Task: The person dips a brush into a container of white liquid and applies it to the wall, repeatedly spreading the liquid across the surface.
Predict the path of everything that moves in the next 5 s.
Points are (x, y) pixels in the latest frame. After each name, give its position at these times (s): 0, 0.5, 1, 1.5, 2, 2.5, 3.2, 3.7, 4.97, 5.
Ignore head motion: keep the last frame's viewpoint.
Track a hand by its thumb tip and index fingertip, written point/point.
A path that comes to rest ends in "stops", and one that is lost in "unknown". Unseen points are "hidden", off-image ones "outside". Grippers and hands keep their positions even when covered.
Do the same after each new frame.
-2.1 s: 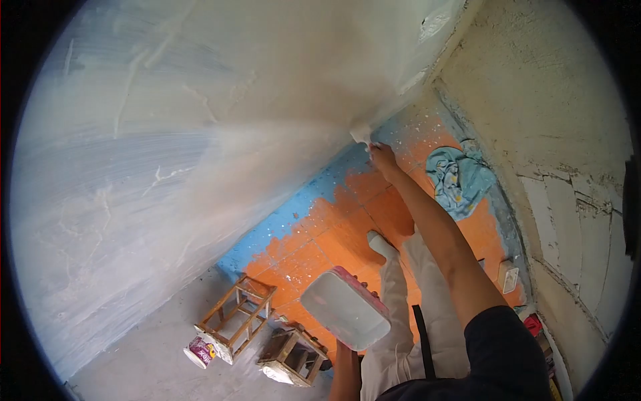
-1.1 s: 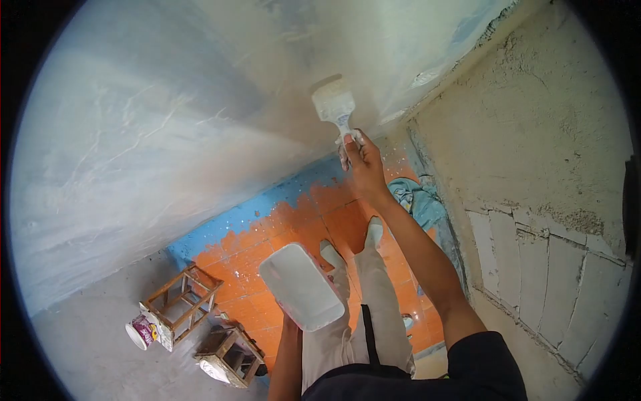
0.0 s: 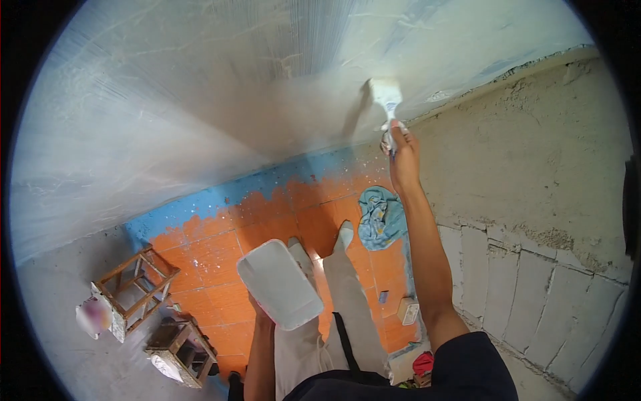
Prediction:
wide white paintbrush: (389, 108) (367, 125) (355, 143) (362, 123) (418, 90) (401, 101) (439, 72) (402, 118) (432, 105) (441, 97)
rectangular plastic paint container: (280, 285) (279, 281) (279, 285) (284, 283) (287, 281) (274, 286) (251, 294) (305, 250) (377, 195) (380, 197)
left hand: (248, 280)/(274, 262) (245, 276)/(267, 261) (248, 279)/(285, 259) (255, 283)/(287, 258) (256, 276)/(289, 254) (244, 282)/(278, 262) (210, 296)/(243, 259) (244, 282)/(297, 189) (324, 193)/(378, 139) (328, 195)/(381, 141)
right hand: (390, 124)/(382, 130) (373, 134)/(365, 140) (358, 142)/(353, 151) (365, 136)/(355, 142) (414, 113)/(400, 120) (404, 118)/(393, 128) (446, 92)/(425, 103) (403, 119)/(394, 129) (436, 107)/(427, 119) (445, 101)/(435, 115)

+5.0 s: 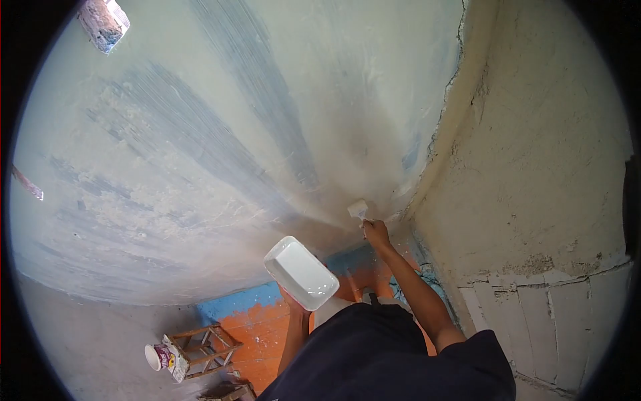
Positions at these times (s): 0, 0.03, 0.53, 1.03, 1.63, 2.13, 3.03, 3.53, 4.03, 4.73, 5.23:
wide white paintbrush: (361, 216) (360, 210) (362, 215) (356, 199) (357, 205) (352, 178) (354, 185) (363, 221) (349, 203) (299, 206) (268, 195)
rectangular plastic paint container: (301, 274) (302, 274) (302, 273) (300, 275) (304, 272) (302, 276) (305, 277) (300, 279) (281, 280) (253, 278) (242, 283)
left hand: (278, 274)/(300, 253) (278, 274)/(301, 253) (279, 274)/(304, 253) (278, 275)/(300, 257) (282, 272)/(302, 256) (279, 277)/(299, 259) (280, 280)/(297, 264) (275, 283)/(290, 266) (257, 281)/(273, 266) (231, 276)/(244, 264) (220, 277)/(233, 267)
right hand: (363, 216)/(361, 225) (362, 212)/(359, 222) (363, 216)/(360, 225) (358, 210)/(355, 217) (358, 215)/(356, 221) (357, 199)/(353, 206) (358, 197)/(352, 203) (363, 223)/(359, 226) (350, 215)/(350, 213) (302, 224)/(300, 233) (273, 219)/(269, 228)

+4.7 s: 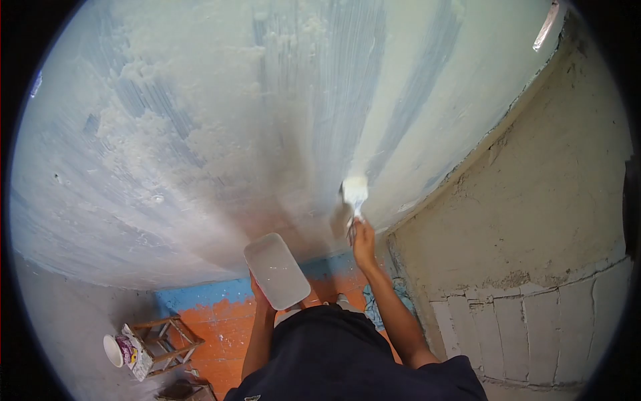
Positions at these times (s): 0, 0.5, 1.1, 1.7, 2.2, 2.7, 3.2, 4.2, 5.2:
wide white paintbrush: (356, 203) (372, 184) (373, 174) (363, 194) (346, 226) (359, 187) (348, 223) (414, 146) (350, 234)
rectangular plastic paint container: (277, 272) (264, 276) (244, 272) (238, 275) (251, 275) (259, 276) (260, 282) (280, 278) (262, 282)
left hand: (251, 267)/(268, 255) (237, 267)/(254, 258) (219, 267)/(247, 254) (215, 272)/(240, 257) (227, 272)/(254, 258) (237, 275)/(264, 258) (237, 279)/(263, 264) (251, 268)/(271, 258) (233, 271)/(255, 261)
right hand: (356, 220)/(350, 229) (373, 208)/(363, 217) (373, 196)/(366, 211) (367, 204)/(361, 218) (347, 234)/(343, 245) (360, 208)/(352, 222) (345, 231)/(340, 241) (402, 180)/(387, 179) (352, 236)/(349, 241)

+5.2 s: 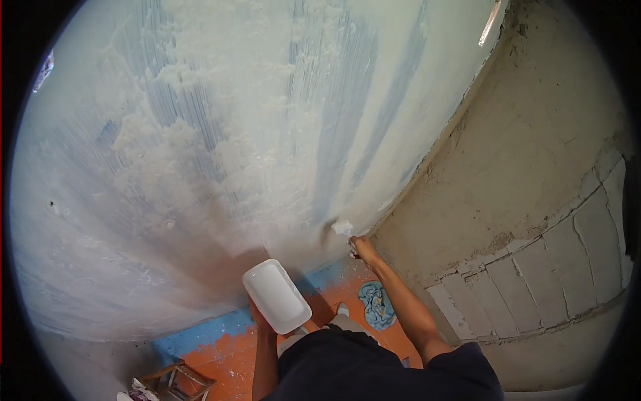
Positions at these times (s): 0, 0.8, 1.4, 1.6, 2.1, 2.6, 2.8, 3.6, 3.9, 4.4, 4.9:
wide white paintbrush: (348, 234) (346, 220) (347, 225) (362, 180) (351, 221) (371, 150) (342, 232) (340, 239) (375, 174) (340, 231) (355, 202)
rectangular plastic paint container: (276, 297) (274, 295) (276, 298) (276, 296) (278, 294) (286, 285) (278, 288) (276, 287) (281, 284) (294, 283) (298, 280)
left hand: (246, 292)/(264, 279) (247, 294)/(274, 274) (249, 299)/(277, 277) (250, 294)/(276, 275) (252, 293)/(281, 273) (259, 283)/(289, 265) (253, 286)/(282, 267) (251, 287)/(279, 266) (258, 286)/(284, 265) (270, 285)/(289, 267) (276, 279)/(295, 263)
right hand: (351, 234)/(348, 240) (352, 225)/(347, 231) (352, 225)/(349, 236) (376, 188)/(369, 200) (357, 221)/(353, 229) (382, 168)/(374, 182) (346, 233)/(343, 241) (341, 241)/(340, 249) (378, 197)/(372, 208) (345, 241)/(344, 249) (361, 217)/(359, 228)

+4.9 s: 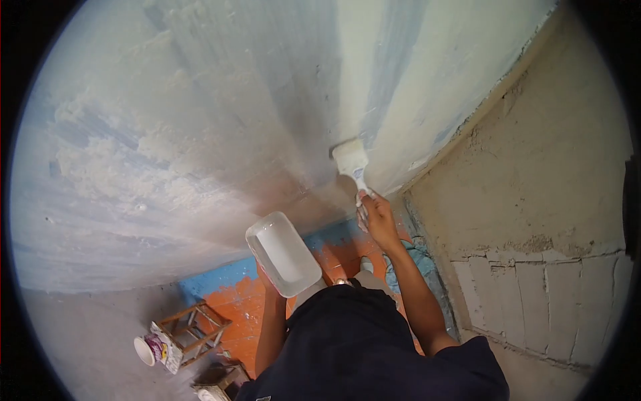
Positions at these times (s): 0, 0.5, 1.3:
wide white paintbrush: (357, 172) (352, 210) (351, 205)
rectangular plastic paint container: (283, 255) (273, 270) (275, 287)
left hand: (259, 252)/(284, 234) (250, 268)/(266, 256) (252, 281)/(269, 272)
right hand: (361, 193)/(358, 207) (353, 216)/(355, 227) (353, 212)/(354, 225)

